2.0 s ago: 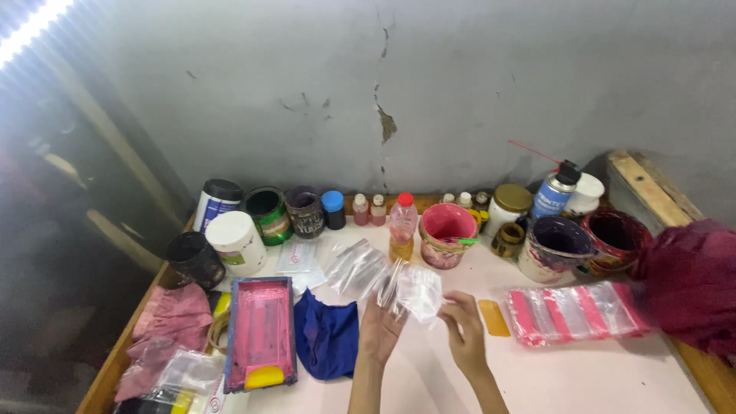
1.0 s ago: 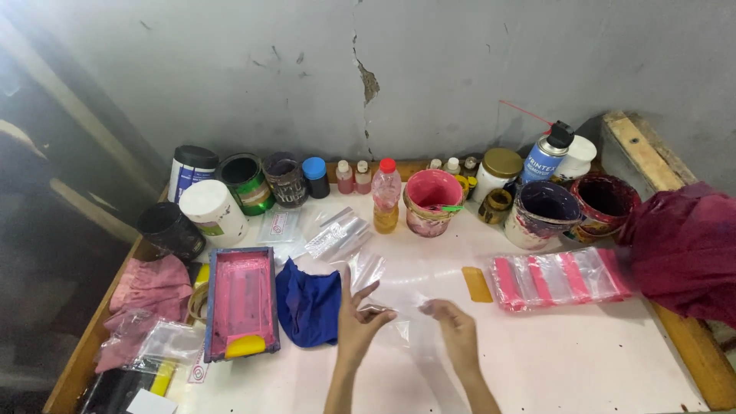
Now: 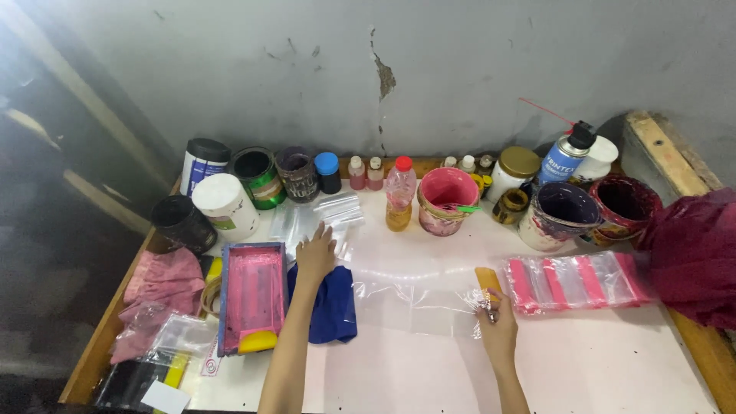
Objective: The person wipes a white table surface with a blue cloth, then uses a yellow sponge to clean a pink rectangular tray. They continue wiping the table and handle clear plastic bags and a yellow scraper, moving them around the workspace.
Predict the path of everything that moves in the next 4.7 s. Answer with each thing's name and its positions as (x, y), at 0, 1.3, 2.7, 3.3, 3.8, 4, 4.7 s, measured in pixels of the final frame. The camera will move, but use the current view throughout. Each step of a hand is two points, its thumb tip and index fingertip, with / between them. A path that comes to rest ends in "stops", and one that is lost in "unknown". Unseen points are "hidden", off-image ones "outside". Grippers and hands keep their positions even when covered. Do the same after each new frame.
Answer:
strip of clear plastic bags: (414, 306) (420, 308) (408, 295) (411, 290) (405, 292) stops
blue cloth: (330, 306) (285, 403) (307, 377) stops
left hand: (332, 242)/(330, 227) (361, 341)/(349, 343) (344, 286)/(330, 272) (343, 290)/(350, 277) (365, 296)/(360, 272) stops
right hand: (480, 311)/(488, 290) (485, 292)/(484, 277) (478, 284)/(476, 266) (476, 283)/(478, 263) (446, 304)/(455, 279) (449, 311)/(457, 286) (441, 298)/(452, 273)

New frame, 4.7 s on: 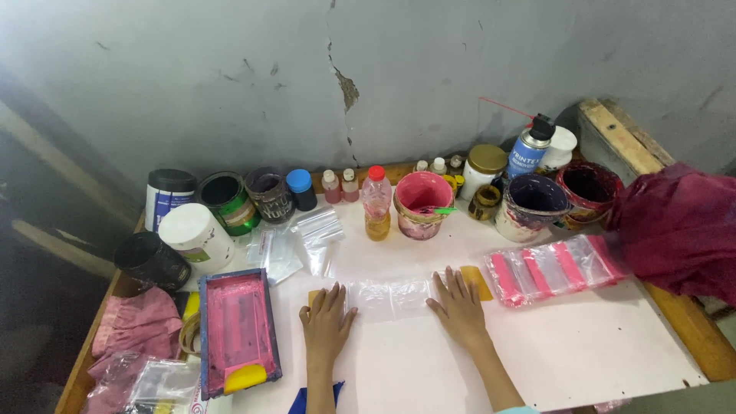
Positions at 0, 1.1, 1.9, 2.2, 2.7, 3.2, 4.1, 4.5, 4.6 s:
blue cloth: (302, 401) (349, 392) (335, 377) (319, 389) (313, 398) (301, 411) stops
pink screen frame tray with yellow scraper: (238, 330) (238, 330) (238, 330) (238, 330) (243, 328) (248, 307) (395, 311) (385, 310) (376, 312)
small clear plastic bag: (319, 258) (319, 258) (319, 258) (319, 258) (319, 258) (319, 258) (319, 258) (276, 253) (280, 254)
left hand: (353, 309)/(342, 288) (351, 341)/(345, 312) (318, 390)/(320, 370) (236, 375)/(217, 366) (213, 366)/(210, 364) (222, 355)/(218, 354) (335, 294)/(343, 277) (288, 271)/(275, 253) (293, 276)/(272, 260)
right hand: (429, 300)/(436, 274) (362, 368)/(360, 367) (329, 409)/(322, 390) outside/(320, 408) (317, 378)/(312, 361) (328, 339)/(325, 316) (432, 334)/(430, 320) (422, 335)/(418, 318) (413, 335)/(410, 318)

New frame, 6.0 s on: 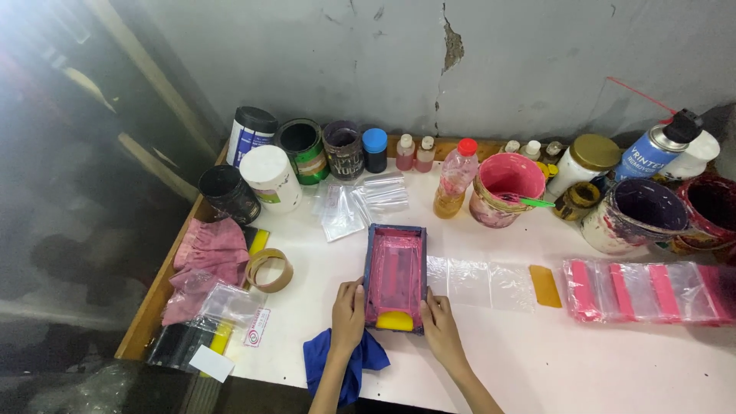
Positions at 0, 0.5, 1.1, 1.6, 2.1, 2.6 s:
left hand: (359, 287)/(364, 276) (362, 291)/(373, 283) (357, 286)/(365, 277) (357, 287)/(363, 275) (361, 290)/(360, 276) (333, 385)/(331, 356)

